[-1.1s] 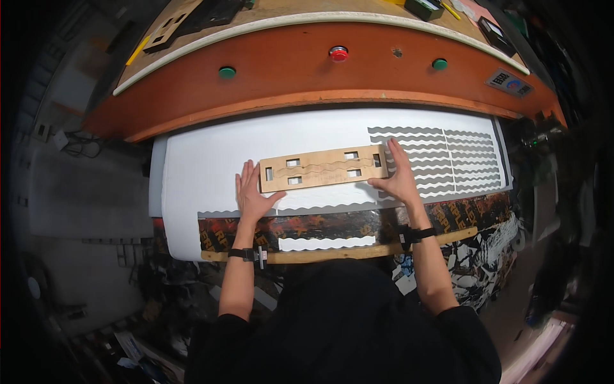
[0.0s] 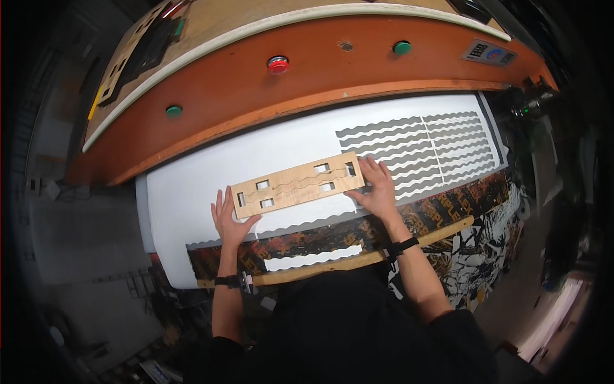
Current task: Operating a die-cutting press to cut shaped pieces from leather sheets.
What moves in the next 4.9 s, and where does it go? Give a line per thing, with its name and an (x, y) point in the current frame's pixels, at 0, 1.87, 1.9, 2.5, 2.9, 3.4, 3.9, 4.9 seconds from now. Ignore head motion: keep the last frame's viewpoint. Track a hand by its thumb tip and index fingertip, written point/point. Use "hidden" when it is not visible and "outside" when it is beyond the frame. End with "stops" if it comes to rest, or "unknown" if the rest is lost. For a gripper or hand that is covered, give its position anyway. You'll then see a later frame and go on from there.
wooden cutting die with wavy blade: (298, 185) (300, 172) (302, 172) (296, 173) hidden hidden hidden hidden
sliding press tray with wooden handle rail: (321, 239) (314, 235) (316, 235) (312, 227) (307, 222) (300, 236) (305, 211) (309, 235)
left hand: (259, 216)/(234, 189) (269, 206)/(237, 181) (269, 204)/(237, 179) (261, 233)/(238, 216) (262, 234)/(245, 220) (242, 213)/(193, 201) (276, 235)/(247, 209) (273, 250)/(261, 242)
right hand: (349, 192)/(358, 161) (357, 178)/(366, 150) (357, 176)/(366, 148) (387, 204)/(396, 185) (395, 200)/(403, 184) (419, 127)/(449, 108) (368, 203)/(383, 172) (373, 215)/(386, 208)

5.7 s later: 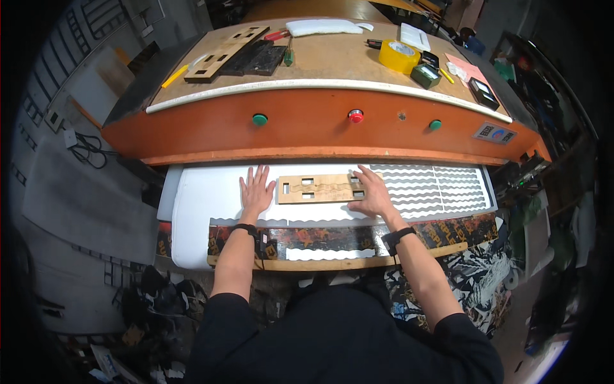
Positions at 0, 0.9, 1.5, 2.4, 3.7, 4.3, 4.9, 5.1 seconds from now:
wooden cutting die with wavy blade: (323, 188) (399, 152) (402, 178) (385, 181) (331, 182) stops
white wavy leather strip: hidden (359, 143) (343, 163) (332, 249) (335, 239) stops
left hand: (273, 183)/(265, 167) (311, 204)/(308, 190) (335, 193)/(326, 185) (306, 256)/(309, 249) (292, 207)/(272, 168) (288, 204)/(265, 174) (290, 204)/(271, 174) (291, 203)/(272, 173)
right hand: (350, 205)/(355, 172) (407, 175)/(389, 166) (400, 210)/(414, 190) (386, 208)/(398, 184) (344, 198)/(340, 165) (367, 196)/(380, 173) (370, 198)/(383, 175) (372, 199)/(384, 176)

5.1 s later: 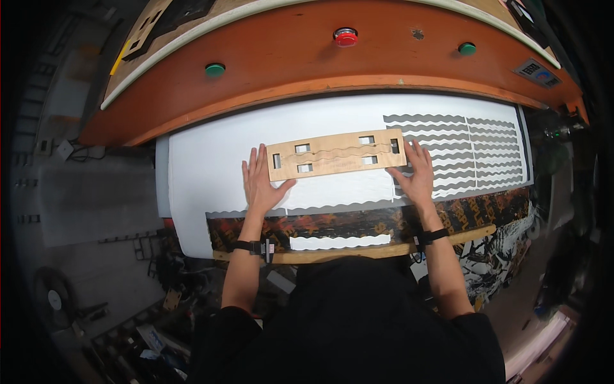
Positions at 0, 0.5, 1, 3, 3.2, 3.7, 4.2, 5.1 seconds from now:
sliding press tray with wooden handle rail: (343, 226) (343, 226) (343, 226) (344, 205) (348, 193) (344, 186) (340, 182) (339, 218)
left hand: (295, 180)/(266, 148) (296, 179)/(268, 146) (279, 177)/(254, 144) (274, 227)/(259, 217) (275, 214)/(264, 206) (253, 183)/(222, 158) (284, 217)/(257, 189) (253, 211)/(254, 218)
right hand: (389, 170)/(404, 141) (393, 167)/(408, 139) (378, 162)/(393, 133) (426, 149)/(432, 141) (449, 140)/(459, 127) (449, 143)/(479, 124) (386, 203)/(412, 166) (391, 215)/(409, 205)

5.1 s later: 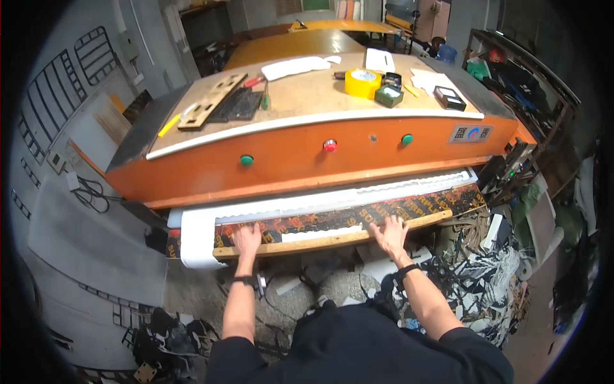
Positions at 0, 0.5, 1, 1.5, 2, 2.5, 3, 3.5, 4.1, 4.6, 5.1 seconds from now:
wooden cutting die with wavy blade: hidden (320, 179) (324, 180) (377, 121) (410, 193) (405, 194) (399, 182) (399, 182) (405, 187) (402, 158) (331, 157)
white wavy leather strip: hidden hidden hidden hidden (326, 181) (323, 181) (318, 185) (331, 223) (332, 237) stops
left hand: (256, 221)/(254, 233) (268, 189)/(264, 181) (272, 182)/(268, 172) (295, 191)/(290, 181) (306, 191)/(303, 182) (349, 183)/(344, 176) (340, 191)/(339, 185) (320, 221)/(317, 213) (329, 243)/(323, 239) (329, 244)/(323, 239) (291, 193)/(270, 171)
right hand: (369, 228)/(383, 222) (348, 192)/(355, 179) (333, 196)/(322, 168) (379, 149)/(379, 133) (405, 211)/(420, 195) (398, 208)/(413, 194) (379, 203)/(393, 184) (358, 222)/(357, 219) (401, 211)/(422, 192) (422, 169)/(403, 169) (341, 185)/(332, 159)

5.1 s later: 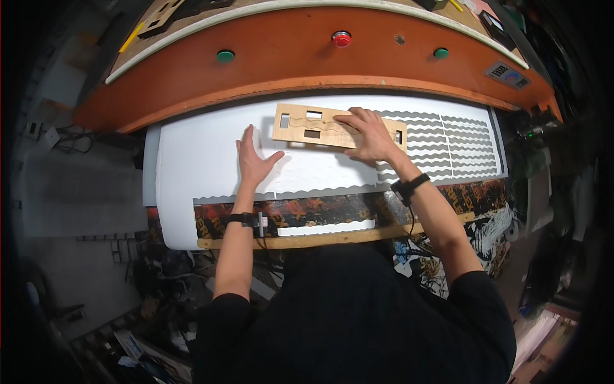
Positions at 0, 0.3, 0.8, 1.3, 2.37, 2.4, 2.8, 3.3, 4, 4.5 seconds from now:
wooden cutting die with wavy blade: (340, 130) (328, 132) (324, 133) (322, 131) (322, 133) (320, 133) (308, 131) (312, 133) (328, 138) (328, 138)
left hand: (280, 154)/(251, 127) (288, 153)/(258, 126) (289, 155)/(260, 126) (283, 154)/(256, 126) (283, 156)/(256, 126) (282, 156)/(256, 126) (267, 156)/(245, 124) (260, 169)/(235, 139) (274, 230)/(273, 242) (280, 221)/(279, 233)
right hand: (347, 153)/(337, 116) (335, 152)/(320, 122) (331, 152)/(316, 122) (367, 145)/(390, 113) (369, 149)/(383, 123) (368, 149)/(382, 124) (360, 145)/(374, 119) (358, 147)/(379, 118) (382, 150)/(402, 122) (397, 150)/(411, 134)

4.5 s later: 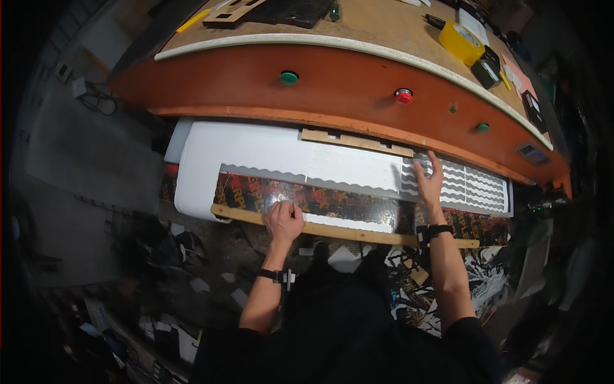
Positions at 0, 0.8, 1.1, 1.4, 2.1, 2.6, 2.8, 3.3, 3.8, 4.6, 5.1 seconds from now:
wooden cutting die with wavy blade: (358, 142) hidden hidden hidden hidden hidden hidden hidden hidden (354, 136) (428, 102)
sliding press tray with wooden handle rail: (351, 205) (352, 174) (350, 167) (353, 176) (353, 176) (355, 164) (352, 175) (350, 175) (342, 209) (347, 202) (347, 202)
left hand: (294, 203)/(290, 214) (303, 198)/(297, 178) (307, 184)/(299, 163) (311, 136)/(281, 99) (304, 135)/(282, 95) (297, 193)/(286, 156) (292, 199)/(283, 166) (281, 197)/(278, 172) (264, 179)/(264, 170) (293, 119)/(285, 106) (304, 127)/(294, 115)
right hand: (415, 162)/(428, 151) (440, 135)/(474, 131) (440, 143)/(474, 133) (437, 143)/(472, 127) (446, 152)/(483, 141) (395, 205)/(419, 174) (393, 210)/(413, 181) (390, 211)/(410, 191) (401, 200)/(407, 205) (357, 156)/(362, 121) (420, 143)/(425, 115)

